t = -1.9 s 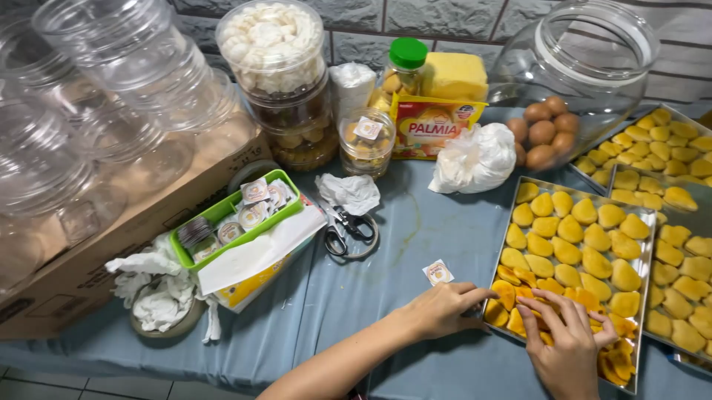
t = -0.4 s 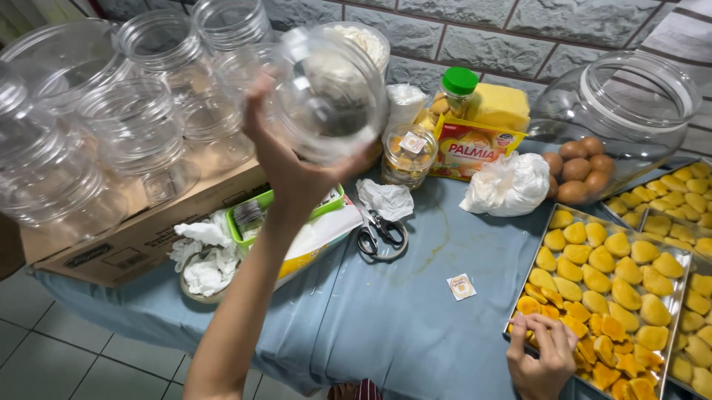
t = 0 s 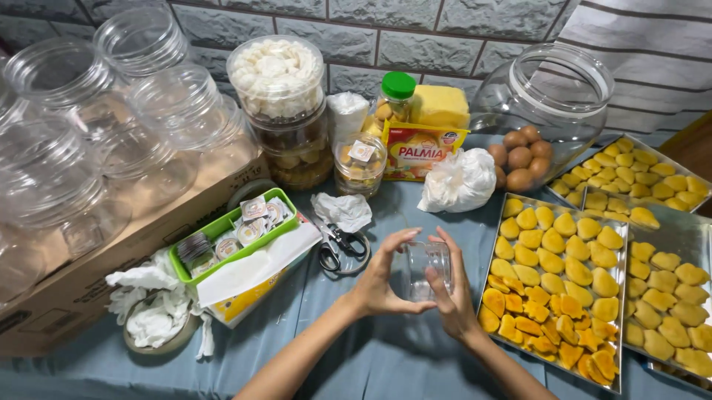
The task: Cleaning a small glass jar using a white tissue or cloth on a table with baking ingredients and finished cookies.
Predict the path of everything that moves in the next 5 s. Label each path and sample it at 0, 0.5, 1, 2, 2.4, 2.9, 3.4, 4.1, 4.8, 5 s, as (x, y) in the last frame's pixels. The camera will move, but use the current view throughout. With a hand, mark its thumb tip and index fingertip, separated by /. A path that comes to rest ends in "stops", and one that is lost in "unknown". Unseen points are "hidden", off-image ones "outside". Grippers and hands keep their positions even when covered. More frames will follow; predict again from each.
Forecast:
small clear jar: (424, 272) (405, 281) (394, 278) (370, 248) (385, 257) (409, 279) (406, 274) (397, 271) (399, 280) (402, 280)
clear round jar lid: (444, 270) (426, 277) (415, 277) (424, 240) (410, 234) stops
crumpled white tissue: (342, 210) (342, 210) (342, 210) (342, 210) (342, 210) (342, 210) (364, 179) (398, 257) (402, 263) (400, 271)
left hand: (429, 307)/(413, 235) (402, 285)/(410, 249) (379, 275)/(397, 247) (350, 246)/(361, 218) (371, 253)/(377, 227) (411, 280)/(417, 253) (405, 276)/(408, 244) (382, 266)/(398, 240) (386, 271)/(405, 246) (385, 269)/(407, 243)
right hand: (430, 270)/(437, 231) (416, 295)/(426, 253) (387, 309)/(425, 251) (400, 268)/(427, 228) (424, 256)/(431, 230) (331, 229)/(328, 221) (378, 198)/(365, 192) (384, 315)/(388, 270) (385, 312)/(390, 275) (385, 322)/(386, 292)

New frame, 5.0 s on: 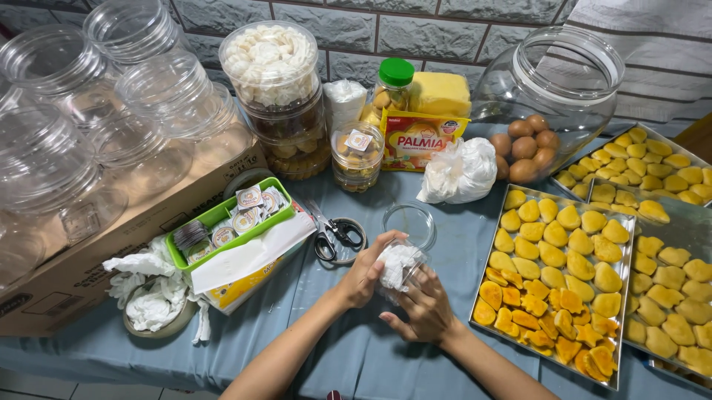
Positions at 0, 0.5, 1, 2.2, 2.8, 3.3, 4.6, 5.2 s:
small clear jar: (399, 273) (399, 270) (397, 262) (399, 268) (394, 268) (407, 263) stops
crumpled white tissue: (398, 264) (403, 254) (396, 245) (393, 254) (394, 250) (407, 251) (403, 253) (399, 252)
left hand: (380, 262)/(404, 237) (385, 260)/(406, 236) (378, 253)/(400, 227) (380, 248)/(405, 233) (385, 249)/(402, 232) (399, 262)/(409, 229) (396, 251)/(412, 226) (392, 245)/(415, 224)
right hand: (381, 315)/(383, 285) (388, 309)/(401, 266) (385, 304)/(398, 267) (376, 316)/(387, 273) (378, 317)/(385, 271) (395, 293)/(405, 259) (395, 306)/(400, 275) (391, 314)/(395, 279)

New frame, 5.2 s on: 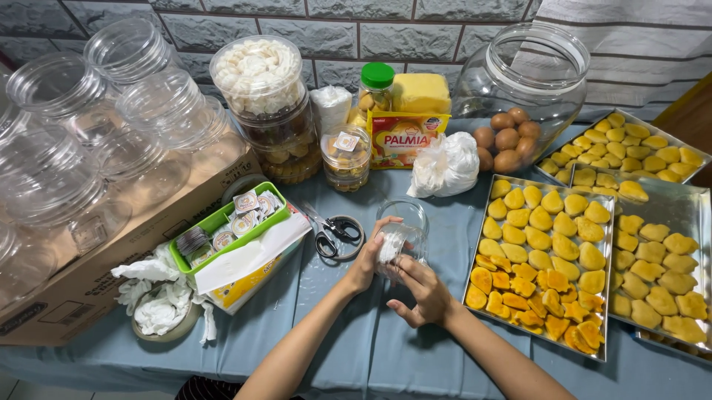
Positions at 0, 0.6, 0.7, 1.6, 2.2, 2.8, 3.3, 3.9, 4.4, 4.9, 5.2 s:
crumpled white tissue: (390, 246) (402, 239) (393, 255) (389, 255) (390, 251) (395, 253) (395, 255) (398, 237) (401, 246) (399, 257) (401, 262)
left hand: (381, 237)/(403, 217) (394, 238)/(407, 215) (394, 233)/(412, 213) (377, 237)/(394, 211) (375, 236)/(393, 211) (382, 242)/(397, 212) (384, 244)/(397, 215) (394, 248)/(400, 216) (389, 244)/(409, 221) (408, 267)/(411, 224) (403, 258)/(406, 216)
right hand: (386, 304)/(389, 272) (391, 301)/(394, 262) (393, 307)/(392, 273) (390, 297)/(390, 269) (383, 283)/(393, 267) (391, 282)/(394, 263) (398, 294)/(392, 266) (398, 280)/(400, 240) (391, 315)/(389, 274) (402, 276)/(399, 270) (398, 273)/(403, 261)

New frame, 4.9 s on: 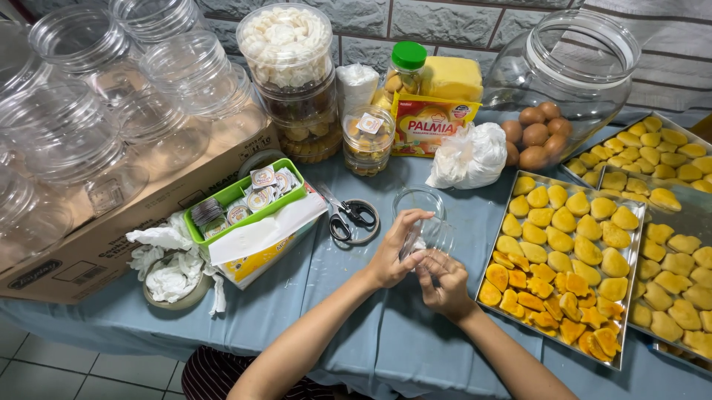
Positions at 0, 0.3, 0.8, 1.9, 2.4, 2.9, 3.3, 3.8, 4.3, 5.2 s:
crumpled white tissue: (415, 246) (417, 251) (413, 249) (427, 228) stops
left hand: (425, 256)/(431, 214) (422, 247)/(427, 205) (413, 237)/(423, 202) (407, 238)/(427, 207) (407, 238)/(424, 208) (411, 248)/(429, 201) (410, 244)/(429, 205) (404, 237)/(425, 209) stops
right hand: (416, 266)/(414, 259) (412, 262)/(419, 250) (405, 262)/(405, 259) (394, 286)/(409, 246) (397, 290)/(413, 238) (404, 299)/(407, 249) (399, 303)/(404, 252) (399, 295)/(401, 248) (407, 270)/(404, 252) (401, 276)/(414, 230)

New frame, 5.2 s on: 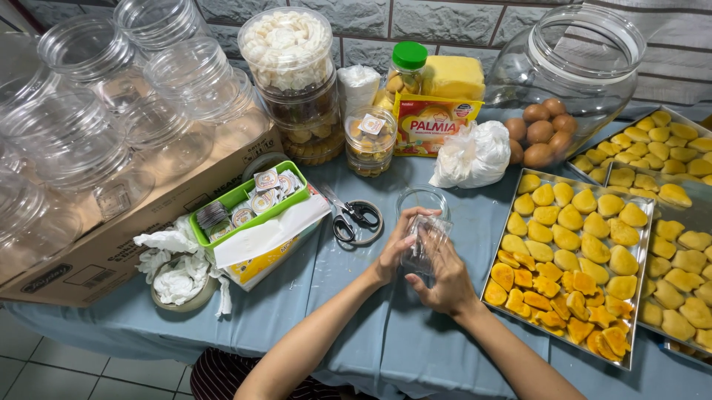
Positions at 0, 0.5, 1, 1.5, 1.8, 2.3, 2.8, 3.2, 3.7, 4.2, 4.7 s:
crumpled white tissue: (427, 229) (430, 224) (431, 226) (431, 224) (432, 226) (424, 226) (414, 237) (421, 228) (419, 235) (425, 226) (417, 232)
left hand: (410, 238)/(427, 211) (409, 236)/(426, 204) (399, 233)/(429, 204) (408, 237)/(427, 198) (404, 234)/(432, 202) (399, 235)/(428, 202) (392, 224)/(424, 196) (396, 230)/(425, 203) stops
right hand: (404, 277)/(417, 231) (404, 263)/(423, 232) (413, 263)/(417, 231) (403, 267)/(414, 231) (408, 264)/(422, 228) (399, 270)/(410, 236) (400, 272)/(397, 259) (403, 268)/(410, 241) (401, 273)/(400, 263) (403, 263)/(413, 230) (399, 273)/(396, 256)

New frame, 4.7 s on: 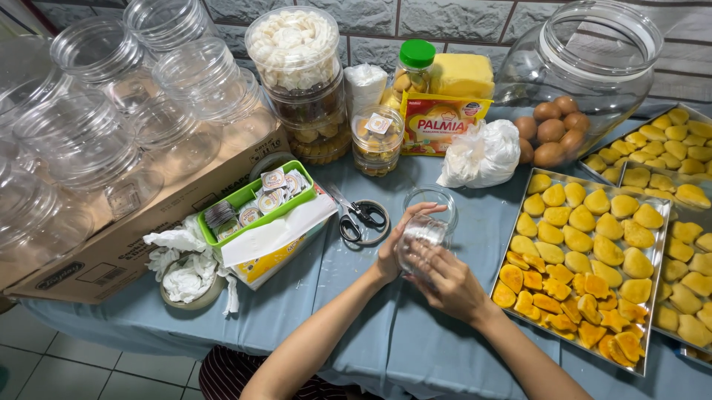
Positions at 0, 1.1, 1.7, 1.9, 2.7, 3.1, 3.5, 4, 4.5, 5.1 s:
crumpled white tissue: (424, 232) (438, 227) (431, 231) (432, 225) (423, 236) stops
left hand: (400, 226)/(433, 202) (419, 237)/(438, 204) (409, 233)/(438, 204) (406, 229)/(433, 199) (405, 226)/(433, 201) (419, 236)/(436, 205) (404, 226)/(433, 201) (414, 235)/(438, 209) (410, 228)/(437, 210) (405, 225)/(436, 207)
right hand: (405, 273)/(402, 256) (418, 260)/(427, 228) (411, 266)/(414, 236) (425, 255)/(411, 248) (427, 268)/(415, 267) (404, 282)/(410, 252) (409, 266)/(406, 250) (407, 277)/(408, 255) (414, 263)/(420, 234) (420, 263)/(405, 257)

